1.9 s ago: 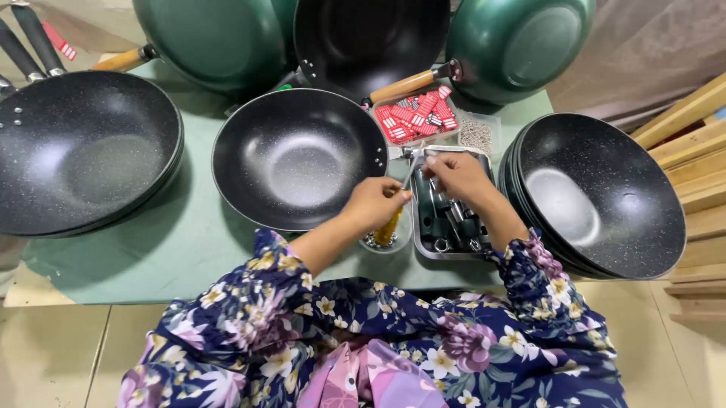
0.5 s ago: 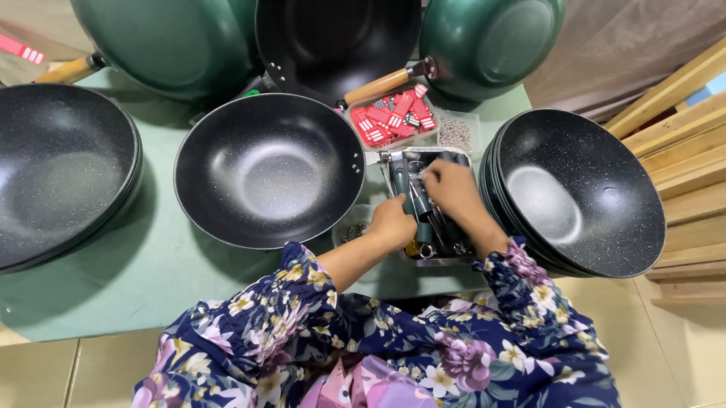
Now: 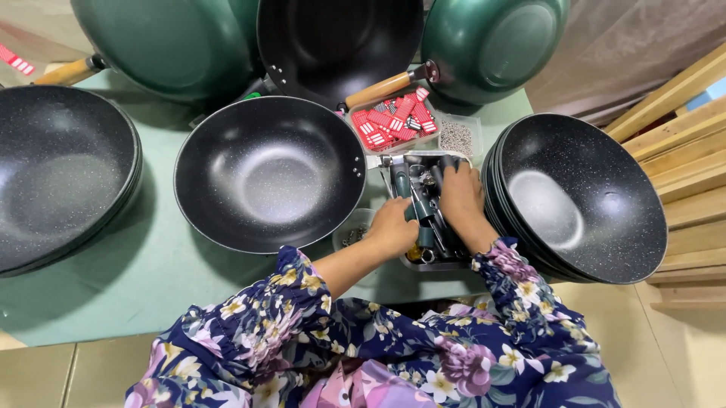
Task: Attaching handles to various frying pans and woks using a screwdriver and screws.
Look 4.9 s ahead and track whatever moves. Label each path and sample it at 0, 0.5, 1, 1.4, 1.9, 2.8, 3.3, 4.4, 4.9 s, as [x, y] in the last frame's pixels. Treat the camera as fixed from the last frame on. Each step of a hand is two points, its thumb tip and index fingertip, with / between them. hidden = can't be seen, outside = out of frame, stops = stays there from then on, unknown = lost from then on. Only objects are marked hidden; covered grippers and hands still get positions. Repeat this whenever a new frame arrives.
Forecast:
yellow-handled screwdriver: [405, 232] [386, 226] stops
black tubular pan handle: [447, 168] [451, 164] [415, 140] [375, 146] [357, 150] [346, 155] [346, 164] [352, 165] [357, 166]
left hand: [414, 220]/[407, 201] [403, 215]/[400, 194] [382, 193]/[373, 174] [370, 178]/[366, 162] [340, 158]/[332, 139] [328, 141]/[316, 123] [332, 146]/[322, 135] [336, 157]/[329, 147] [341, 165]/[336, 155]
right hand: [447, 187]/[450, 178] [449, 171]/[449, 170] [414, 158]/[431, 106] [374, 155]/[416, 102] [376, 139]/[386, 124] [350, 173]/[360, 148] [349, 183]/[353, 156] [359, 181]/[360, 155] [371, 181]/[365, 155]

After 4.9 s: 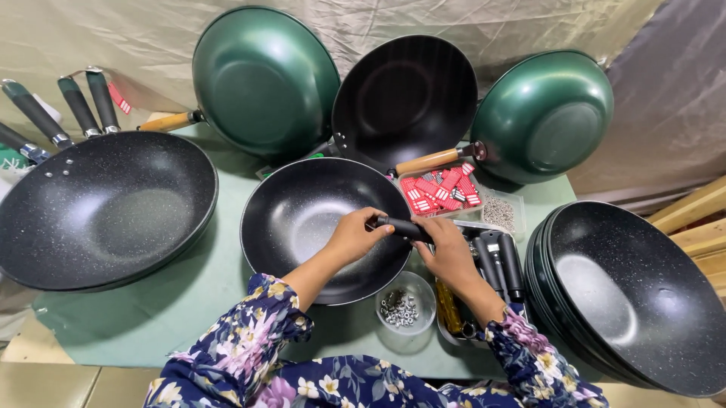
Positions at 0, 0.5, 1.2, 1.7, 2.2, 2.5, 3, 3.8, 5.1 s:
black tubular pan handle: [404, 229] [412, 226] [420, 227] [395, 216] [396, 230] [388, 212] [400, 224] [398, 226] [458, 201]
left hand: [390, 227]/[385, 217] [403, 230]/[395, 219] [427, 236]/[423, 213] [365, 208]/[370, 207] [379, 229]/[387, 233] [358, 190]/[353, 183] [415, 229]/[410, 193] [378, 225]/[385, 225] [421, 240]/[423, 214]
right hand: [414, 244]/[412, 220] [422, 240]/[416, 215] [408, 232]/[413, 219] [408, 228]/[426, 207] [393, 234]/[408, 212] [401, 230]/[414, 211] [387, 232]/[395, 218] [391, 226]/[407, 209] [446, 201]/[456, 187]

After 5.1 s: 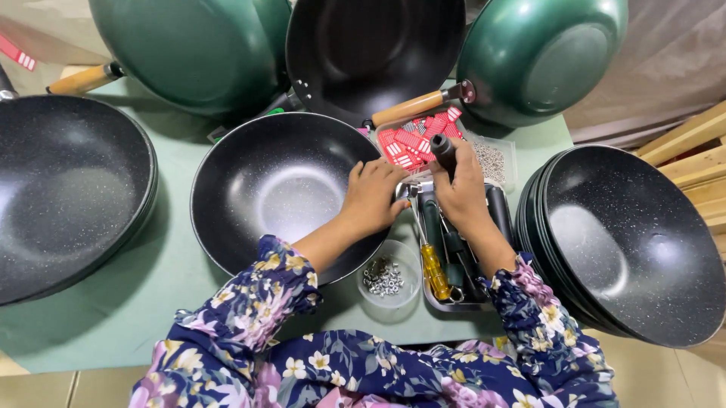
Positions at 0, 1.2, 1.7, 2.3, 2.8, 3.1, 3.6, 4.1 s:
black tubular pan handle: [447, 159] [449, 180] [462, 191] [462, 193] [457, 196] stops
left hand: [405, 204]/[406, 174] [409, 208]/[408, 190] stops
right hand: [433, 160]/[443, 142] [430, 188]/[437, 169] [446, 203]/[437, 183] [441, 208]/[436, 189] [434, 213]/[429, 190] [424, 212]/[420, 193] [436, 212]/[431, 191] [429, 213]/[426, 190]

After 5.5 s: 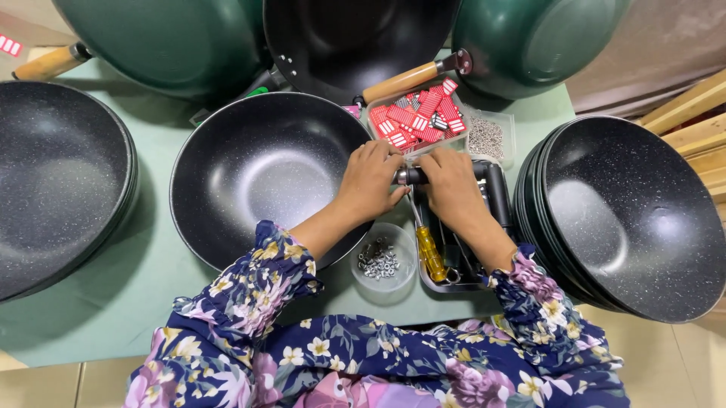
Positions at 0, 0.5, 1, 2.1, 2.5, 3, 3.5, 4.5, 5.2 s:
black tubular pan handle: [449, 173] [456, 171] [459, 172] [466, 173] [461, 174] [460, 176] [466, 175] [464, 179] [514, 218]
left hand: [403, 190]/[400, 167] [402, 187]/[399, 170] [406, 186]/[403, 168] [401, 187]/[399, 169] [402, 188]/[397, 171] [402, 188]/[398, 170] [401, 187]/[397, 170] [402, 190]/[401, 170] [444, 198]/[446, 186]
right hand: [427, 190]/[421, 168] [436, 187]/[433, 168] [436, 185]/[432, 166] [438, 185]/[435, 168] [426, 189]/[423, 170] [425, 186]/[422, 170] [438, 186]/[435, 169] [422, 186]/[419, 169] [477, 182]/[480, 171]

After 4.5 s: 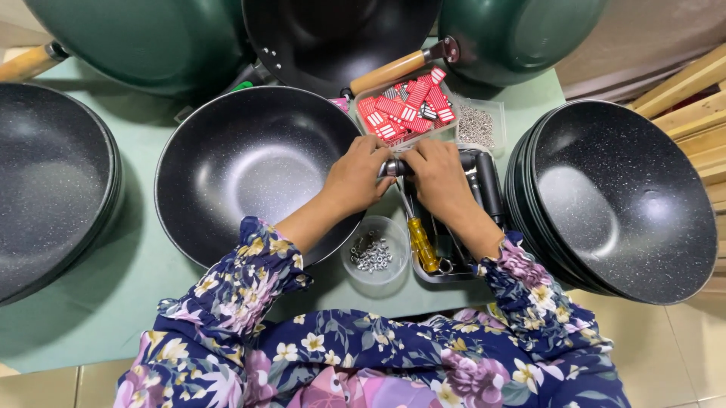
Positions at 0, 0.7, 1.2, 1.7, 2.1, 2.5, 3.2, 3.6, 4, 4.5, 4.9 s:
black tubular pan handle: [439, 163] [479, 198] [501, 235] stops
dark green handle end cap: hidden [443, 216] [446, 214] [453, 213] [457, 234] [417, 220] [341, 186] [287, 133] [252, 141] [299, 177] [318, 187]
long metal eye bolt: hidden [457, 244] [454, 240] [465, 238] [459, 253] [430, 189] [381, 181] [354, 158] [372, 137] [372, 150] [383, 148]
left hand: [391, 180]/[389, 160] [432, 187]/[434, 174] [430, 211]/[436, 198] [438, 216]/[435, 205] [450, 211]/[463, 218] [412, 201]/[425, 208] [338, 169]/[351, 156] [271, 107]/[278, 105] [215, 105]/[253, 108] [299, 140]/[309, 129] [324, 151]/[334, 151]
right hand: [411, 176]/[407, 159] [465, 170]/[468, 158] [438, 225]/[438, 204] [444, 223]/[453, 209] [443, 246]/[452, 232] [435, 216]/[420, 208] [417, 171]/[411, 164] [409, 168]/[400, 163] [416, 163]/[408, 156] [431, 152]/[427, 140] [449, 116]/[452, 104]

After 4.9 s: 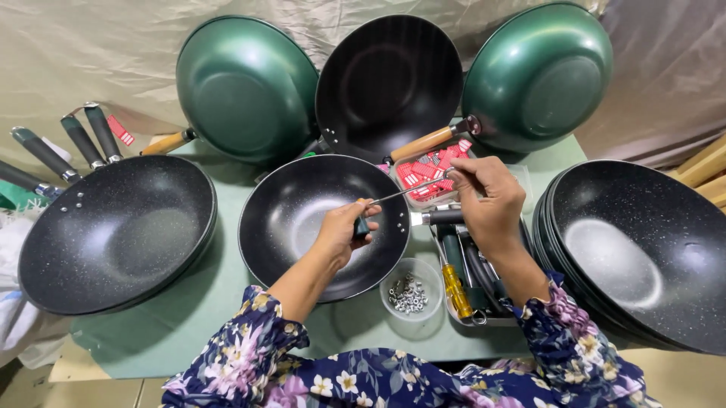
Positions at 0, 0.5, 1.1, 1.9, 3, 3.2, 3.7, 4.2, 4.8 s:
dark green handle end cap: [360, 227] [343, 217] [329, 197] [335, 207] [329, 197] [325, 192] [314, 180] [315, 169] [392, 204]
long metal eye bolt: [406, 190] [397, 185] [367, 195] [382, 190] [373, 188] [359, 190] [368, 189] stops
left hand: [365, 201]/[374, 203] [345, 191]/[353, 190] [354, 181]/[348, 170] [336, 179]/[335, 177] [327, 169]/[333, 166] [345, 172]/[349, 172] [306, 172]/[311, 156] [312, 165]/[307, 148] [336, 167]/[337, 140]
right hand: [451, 167]/[453, 159] [443, 172]/[444, 166] [404, 213]/[399, 208] [426, 192]/[420, 186] [415, 200]/[409, 193] [399, 208]/[394, 202] [412, 201]/[406, 195] [415, 198]/[410, 191] [406, 203]/[401, 198]

